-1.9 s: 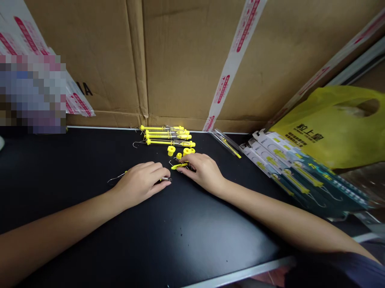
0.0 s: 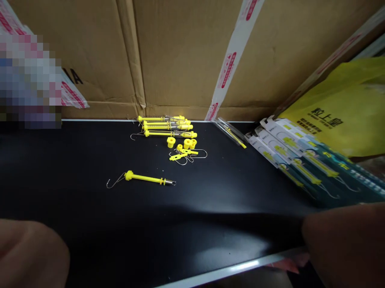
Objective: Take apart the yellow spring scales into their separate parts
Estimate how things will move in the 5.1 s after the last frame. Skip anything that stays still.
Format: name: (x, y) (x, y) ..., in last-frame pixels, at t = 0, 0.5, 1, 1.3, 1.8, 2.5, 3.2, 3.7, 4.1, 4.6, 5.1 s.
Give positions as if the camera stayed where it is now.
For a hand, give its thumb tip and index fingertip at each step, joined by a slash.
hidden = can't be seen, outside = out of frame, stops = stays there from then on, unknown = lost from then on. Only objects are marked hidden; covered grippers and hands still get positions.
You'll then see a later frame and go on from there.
yellow plunger rod with metal spring: (148, 178) (148, 178) (148, 178) (147, 177) (168, 178) (163, 187) (161, 166) (161, 176) (160, 180) stops
metal wire hook: (115, 182) (115, 182) hidden hidden hidden hidden (180, 163) (180, 166) (180, 185) (176, 195) (176, 188)
yellow ring end cap: (129, 175) (129, 175) (141, 167) (148, 162) (160, 155) (176, 167) hidden hidden hidden hidden hidden

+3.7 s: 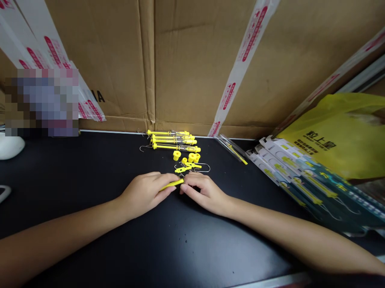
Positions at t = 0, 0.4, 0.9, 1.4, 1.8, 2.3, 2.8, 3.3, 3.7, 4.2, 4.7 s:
yellow plunger rod with metal spring: (164, 187) (162, 191) (159, 193) (160, 191) (160, 190) (160, 189) (161, 189) (160, 190) (157, 190) stops
metal wire hook: (183, 178) (182, 198) (178, 208) (178, 200) (176, 198) (177, 199) (177, 198) (179, 202) stops
left hand: (173, 187)/(177, 182) (174, 198)/(175, 191) (180, 217)/(167, 197) (179, 198)/(168, 194) (176, 194)/(167, 197) (180, 211)/(165, 196) (180, 208)/(170, 194) (182, 216)/(170, 197) (183, 219)/(165, 196) (182, 217)/(169, 197) (182, 214)/(168, 197)
right hand: (182, 186)/(183, 196) (180, 194)/(189, 199) (180, 193)/(185, 199) (180, 190)/(181, 198) (181, 193)/(183, 196) (182, 188)/(188, 196) (182, 187)/(191, 198) (181, 193)/(190, 201) (179, 191)/(187, 201) stops

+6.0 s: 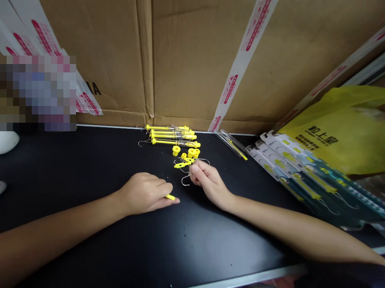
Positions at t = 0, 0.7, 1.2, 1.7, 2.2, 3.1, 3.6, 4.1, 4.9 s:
yellow plunger rod with metal spring: (154, 190) (149, 175) (153, 194) (162, 256) (177, 219) (171, 173) (174, 165) (184, 181) (200, 205)
yellow ring end cap: hidden hidden hidden hidden hidden (171, 173) (157, 152) (161, 166) (167, 166)
left hand: (179, 201)/(160, 197) (162, 178)/(167, 175) (167, 208)/(176, 198) outside (184, 222)/(186, 227) (173, 180)/(173, 170) (158, 153)/(159, 155) (163, 161)/(155, 173) (172, 193)/(165, 196)
right hand: (193, 167)/(197, 180) (186, 169)/(190, 173) (185, 172)/(188, 172) (185, 170)/(186, 170) (178, 198)/(170, 189) (182, 188)/(185, 186) (187, 178)/(192, 181) (195, 184)/(204, 186) (191, 171)/(200, 172)

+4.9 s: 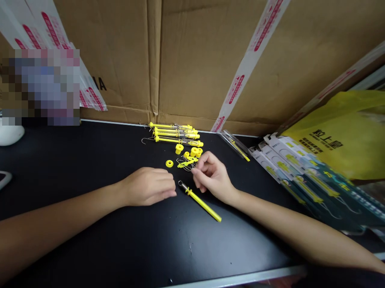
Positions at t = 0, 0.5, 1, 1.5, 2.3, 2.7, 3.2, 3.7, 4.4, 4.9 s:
yellow plunger rod with metal spring: (202, 203) (194, 217) (228, 143) (228, 143) hidden hidden hidden (228, 147) stops
yellow spring scale with clear tube: (178, 141) (178, 141) (178, 141) (178, 141) (178, 141) (178, 142) (182, 137) (154, 177) (154, 182) (156, 184)
left hand: (174, 190)/(167, 193) (173, 189)/(182, 189) (170, 196)/(175, 196) outside (174, 179)/(174, 172) (174, 180)/(175, 172) (180, 200)/(178, 199) unknown
right hand: (194, 169)/(202, 170) (199, 227)/(204, 223) (228, 146)/(234, 147) (226, 144)/(230, 142) (214, 146)/(213, 140) (204, 148)/(200, 143) (208, 139)/(208, 136) (197, 165)/(198, 164) (188, 185)/(191, 183) (186, 190)/(193, 191)

